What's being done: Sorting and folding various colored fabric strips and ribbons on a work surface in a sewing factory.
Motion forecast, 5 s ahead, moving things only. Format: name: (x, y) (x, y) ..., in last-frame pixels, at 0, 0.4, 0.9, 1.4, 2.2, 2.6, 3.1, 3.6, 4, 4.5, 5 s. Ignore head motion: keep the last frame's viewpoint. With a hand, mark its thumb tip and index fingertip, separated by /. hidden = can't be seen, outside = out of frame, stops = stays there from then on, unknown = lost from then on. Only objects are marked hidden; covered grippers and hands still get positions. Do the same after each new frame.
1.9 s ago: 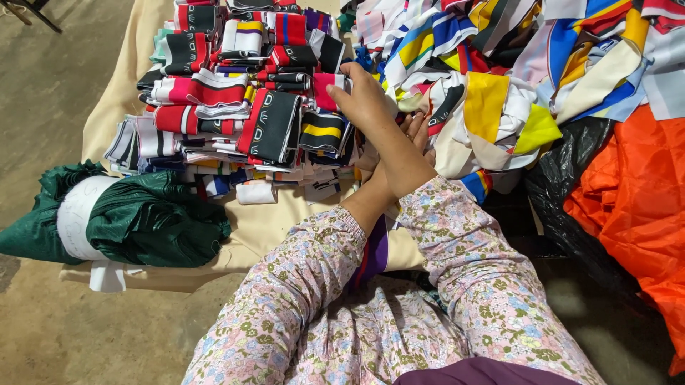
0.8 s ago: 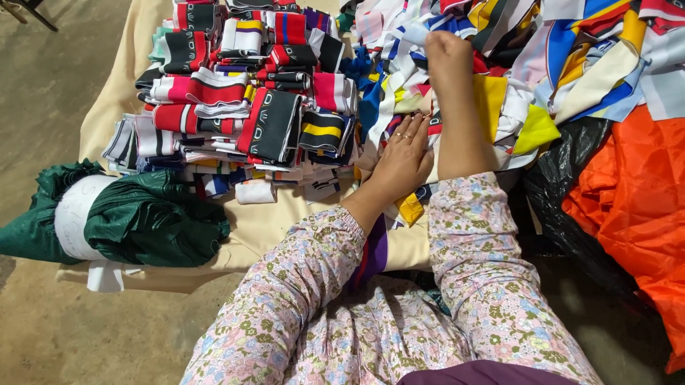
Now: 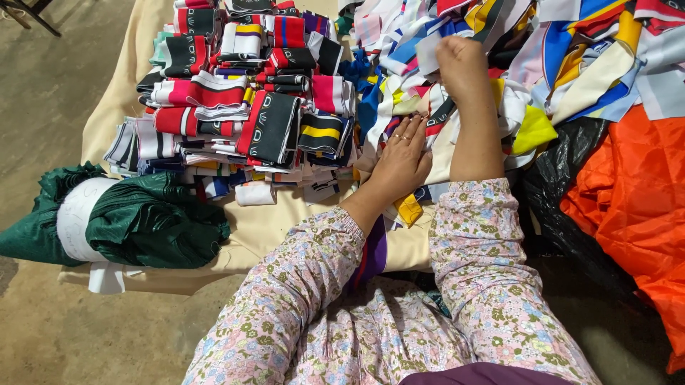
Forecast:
yellow and white fabric strip with green stripe: (428, 56) (499, 30) (538, 213) (451, 126) (467, 153) (440, 131) (407, 149) (424, 151) (419, 144) (420, 137) (424, 134)
left hand: (429, 152)/(427, 119) (431, 152)/(428, 119) (432, 155)/(427, 154) (412, 133)/(432, 126) (428, 165)/(433, 96) (429, 142)/(443, 151) (397, 113)/(412, 117) (391, 78)/(412, 84) (401, 106)/(406, 96) (416, 110)/(426, 104) (415, 108)/(422, 121)
right hand: (440, 46)/(434, 50) (576, 18)/(567, 1) outside/(672, 68) (493, 66)/(483, 67) (530, 16)/(509, 25) (445, 66)/(446, 61) (411, 91)/(407, 86) (407, 100)/(399, 88) (427, 85)/(421, 105) (417, 78)/(421, 73) (425, 71)/(426, 64)

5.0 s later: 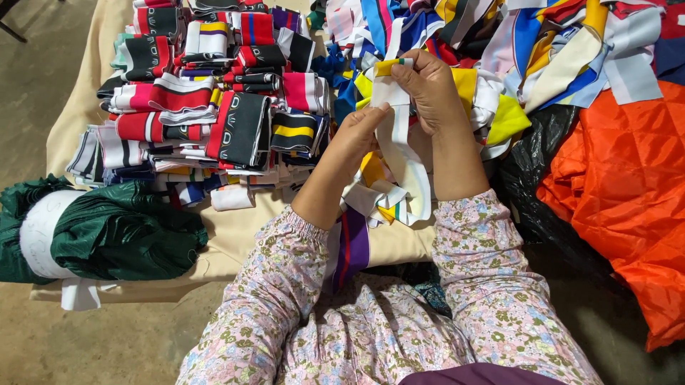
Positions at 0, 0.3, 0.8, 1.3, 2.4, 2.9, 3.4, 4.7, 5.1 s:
yellow and white fabric strip with green stripe: (396, 128) (391, 136) (386, 141) (383, 137) (390, 127) stops
left hand: (385, 103)/(394, 115) (371, 98)/(385, 106) (359, 93)/(369, 75) (363, 92)/(362, 66) (374, 100)/(387, 98) (373, 99)/(382, 98) (356, 94)/(365, 91) (363, 98)/(373, 100) (363, 96)/(370, 88)
right hand: (392, 65)/(394, 57) (378, 85)/(374, 77) (383, 111)/(367, 100) (372, 96)/(362, 89) (391, 69)/(385, 60) (379, 82)/(367, 78) (379, 99)/(369, 94) (384, 108)/(369, 102) (391, 100)/(374, 92)

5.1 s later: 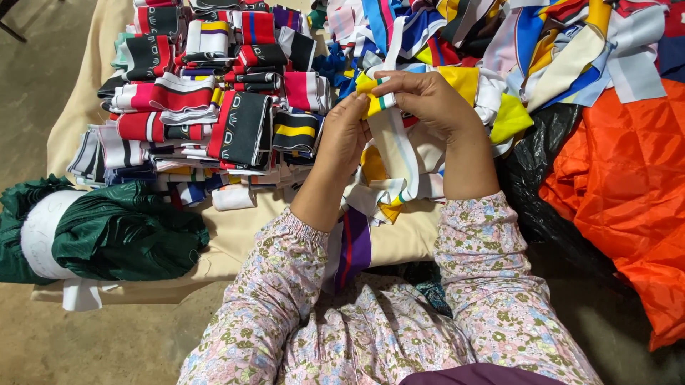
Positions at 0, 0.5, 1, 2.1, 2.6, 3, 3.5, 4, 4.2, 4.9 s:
yellow and white fabric strip with green stripe: (387, 128) (380, 123) (383, 119) (379, 116) (394, 105) (384, 111) (374, 122) (377, 122) (384, 108) (372, 122)
left hand: (364, 95)/(371, 87) (362, 94)/(361, 73) (364, 96)/(375, 96) (365, 100)/(368, 84) (388, 111)/(397, 95) (378, 97)/(397, 104) (344, 87)/(369, 93) (372, 94)/(375, 70) (385, 105)/(382, 82) (350, 93)/(366, 94)
right hand: (393, 99)/(375, 91) (378, 91)/(370, 85) (379, 86)/(373, 65) (383, 92)/(375, 69) (397, 66)/(392, 58) (385, 73)/(381, 64) (378, 108)/(366, 99) (378, 97)/(376, 102) (388, 80)/(381, 68) (390, 109)/(370, 99)

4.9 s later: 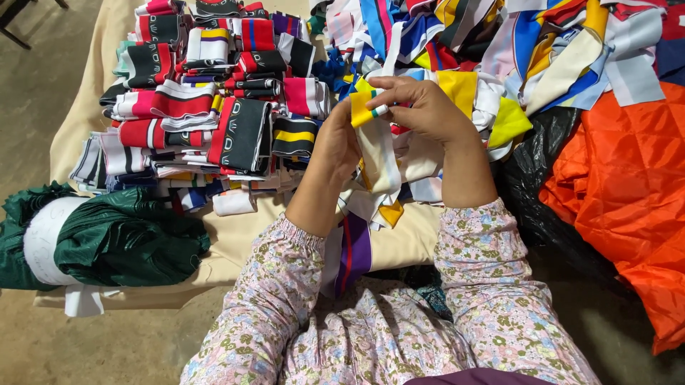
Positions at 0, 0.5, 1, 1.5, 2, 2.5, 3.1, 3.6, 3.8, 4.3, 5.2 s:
yellow and white fabric strip with green stripe: (371, 126) (374, 124) (402, 98) (440, 82) (378, 94) (370, 112) (343, 89) (344, 94) (341, 93) (358, 91) (373, 98)
left hand: (348, 98)/(365, 98) (368, 101)/(374, 76) (401, 150)/(399, 163) (369, 133)/(381, 107) (378, 107)/(389, 122) (341, 97)/(362, 97) (327, 88)/(352, 75) (323, 89)/(345, 79) (323, 90)/(344, 80) (347, 91)/(362, 81) (365, 101)/(377, 113)
right hand: (389, 114)/(369, 104) (383, 97)/(371, 93) (411, 62)/(409, 50) (488, 46)/(462, 28) (383, 74)/(379, 68) (374, 104)/(365, 92) (352, 130)/(353, 120) (401, 127)/(401, 127) (440, 146)/(439, 148) (387, 83)/(384, 77) (377, 95)/(370, 68)

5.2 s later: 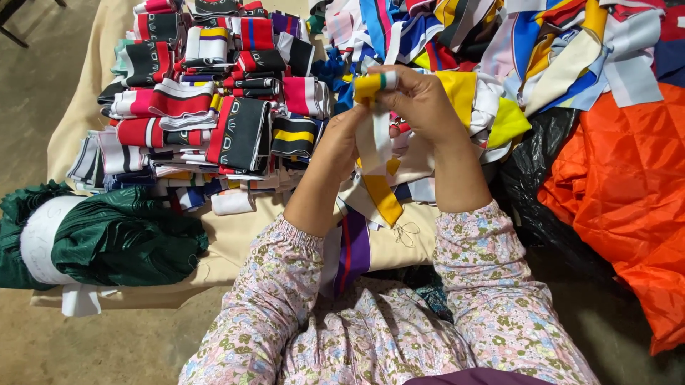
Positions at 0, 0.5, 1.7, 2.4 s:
yellow and white fabric strip with green stripe: (372, 98) (361, 107) (367, 107) (372, 93)
left hand: (365, 101)/(377, 114) (352, 93)/(364, 87) (346, 92)/(367, 94) (374, 105)/(373, 80)
right hand: (377, 96)/(370, 68) (383, 94)/(364, 64) (368, 113)/(359, 98) (375, 85)/(372, 73)

